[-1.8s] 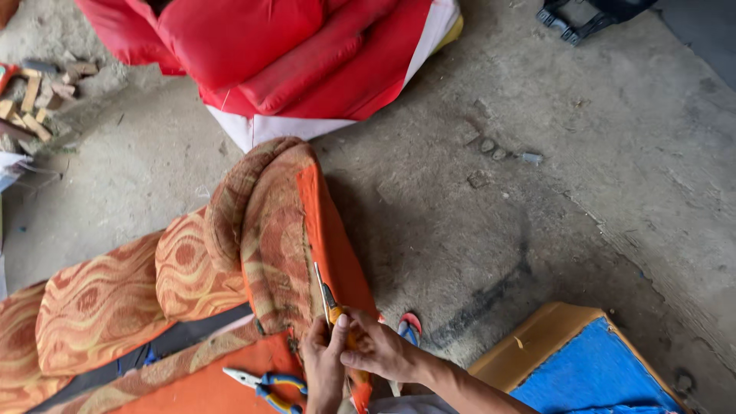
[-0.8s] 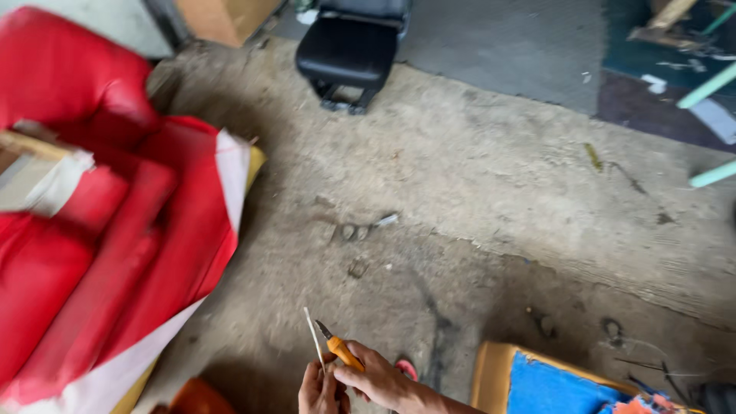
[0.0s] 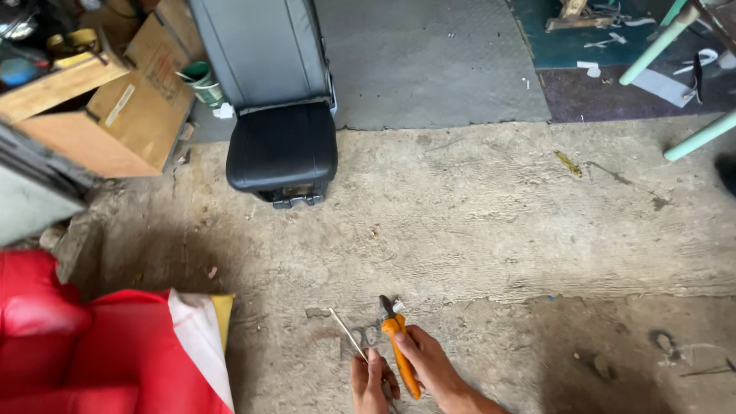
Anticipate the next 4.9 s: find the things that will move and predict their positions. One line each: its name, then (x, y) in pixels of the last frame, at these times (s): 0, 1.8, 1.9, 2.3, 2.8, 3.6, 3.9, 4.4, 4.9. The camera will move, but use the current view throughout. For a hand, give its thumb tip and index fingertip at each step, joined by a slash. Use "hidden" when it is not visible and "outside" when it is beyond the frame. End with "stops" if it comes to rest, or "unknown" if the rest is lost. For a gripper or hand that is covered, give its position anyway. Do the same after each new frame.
screwdriver with pale handle: (358, 347) hidden hidden hidden hidden (576, 78) (637, 105) (608, 217) outside
orange-handled cutting pliers: (398, 343) outside outside outside hidden hidden hidden hidden hidden
claw hammer with wooden handle: hidden hidden hidden outside outside (467, 11) (518, 27) (496, 197) (420, 351)
left hand: (371, 347)/(376, 349) (463, 43)/(458, 46) (463, 42)/(457, 44) unknown
right hand: (401, 332)/(395, 342) outside outside outside outside (451, 19)/(465, 35) (514, 37)/(504, 60) (498, 196)/(487, 205) (420, 375)/(420, 361)

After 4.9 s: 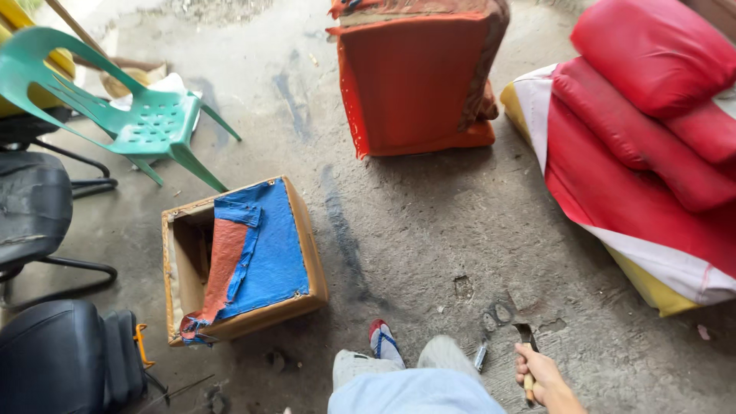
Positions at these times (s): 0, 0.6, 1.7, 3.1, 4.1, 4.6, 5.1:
screwdriver with pale handle: (346, 326) (344, 119) (480, 75) (478, 60) stops
claw hammer with wooden handle: (528, 354) (493, 206) (518, 59) (482, 69) (483, 50) (481, 52) (476, 84)
right hand: (509, 331)/(513, 344) (480, 204)/(484, 215) (507, 73)/(508, 84) (466, 86)/(481, 96) (468, 70)/(484, 77) (466, 72)/(480, 78) (460, 103)/(468, 114)

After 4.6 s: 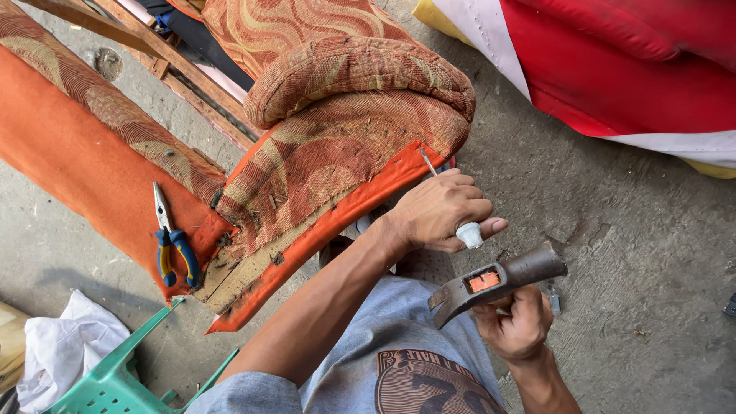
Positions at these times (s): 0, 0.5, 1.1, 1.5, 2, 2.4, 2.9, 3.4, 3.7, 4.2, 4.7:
screwdriver with pale handle: (440, 186) (438, 186) (436, 186) (436, 187) (440, 192) (445, 205) (448, 205) (439, 208) (438, 194) (452, 201) (451, 196)
claw hammer with wooden handle: (492, 285) (484, 270) (505, 336) (471, 256) (500, 261) (504, 254) (521, 305) (487, 295) (488, 262) (505, 285) (538, 320)
left hand: (500, 229)/(465, 224) (494, 232)/(461, 225) (486, 229)/(456, 225) (472, 232)/(469, 226) (468, 234)/(467, 225) (429, 213)/(432, 199) (451, 211)/(463, 219) (442, 213)/(454, 223) (440, 199)/(453, 206) (455, 202)/(469, 210) (452, 196)/(466, 204)
right hand: (475, 298)/(497, 283) (477, 306)/(489, 293) (468, 311)/(482, 293) (462, 283)/(478, 268) (475, 262)/(474, 257) (471, 250)/(477, 256) (483, 321)/(494, 294) (480, 306)/(504, 292) (485, 279)/(497, 259) (505, 295)/(506, 264) (532, 306)/(527, 288)

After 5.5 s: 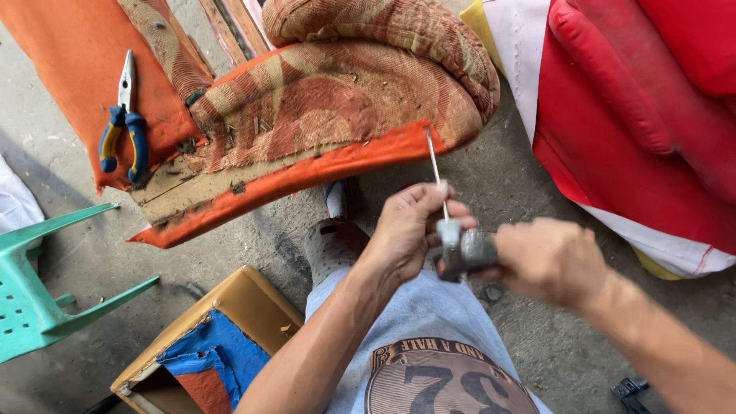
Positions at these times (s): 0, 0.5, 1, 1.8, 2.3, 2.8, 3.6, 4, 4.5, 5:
screwdriver with pale handle: (439, 186) (439, 183) (417, 150) (436, 176) (413, 175) (436, 189) (440, 182) (434, 182) (436, 187) (430, 184)
claw hammer with wooden handle: (477, 253) (490, 292) (474, 245) (488, 278) (556, 230) (486, 265) (515, 298) (485, 226) (492, 304) (462, 263)
left hand: (440, 182)/(449, 193) (442, 179)/(450, 187) (420, 169)/(432, 178) (439, 183)/(454, 178) (411, 180)/(428, 185) (436, 184)/(450, 182) (441, 174)/(455, 184) (436, 175)/(449, 182) (435, 176)/(444, 186) (432, 176)/(443, 180)
right hand: (479, 279)/(491, 270) (476, 290)/(498, 264) (475, 269)/(484, 244) (482, 302)/(495, 276) (549, 257)/(552, 234) (485, 290)/(512, 271) (496, 302)/(518, 267) (496, 271)/(516, 244) (484, 299)/(512, 271) (473, 288)/(489, 262)

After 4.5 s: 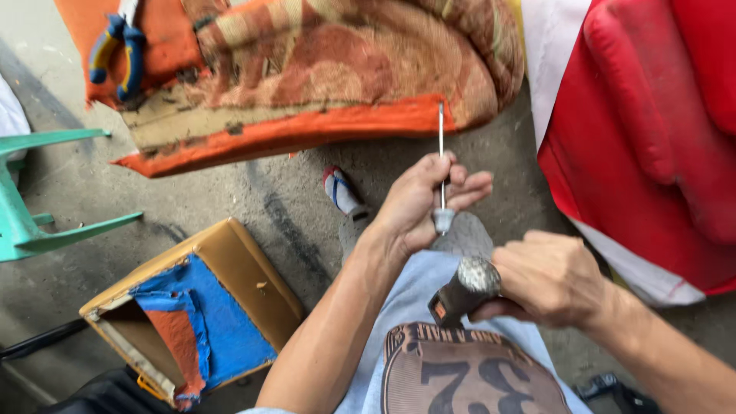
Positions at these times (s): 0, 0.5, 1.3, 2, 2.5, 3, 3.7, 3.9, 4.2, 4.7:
screwdriver with pale handle: (442, 167) (436, 163) (467, 146) (508, 62) (511, 62) (491, 41) (468, 4) outside (442, 1) hidden
claw hammer with wooden handle: (474, 290) (452, 247) (548, 186) outside outside outside outside outside outside outside
left hand: (442, 156)/(450, 168) (439, 156)/(450, 161) (471, 140)/(483, 147) (540, 92)/(521, 64) (613, 17)/outside outside outside outside outside outside
right hand: (467, 283)/(501, 262) (458, 273)/(478, 251) (514, 195)/(517, 189) (566, 22)/(587, 34) outside outside outside outside outside outside

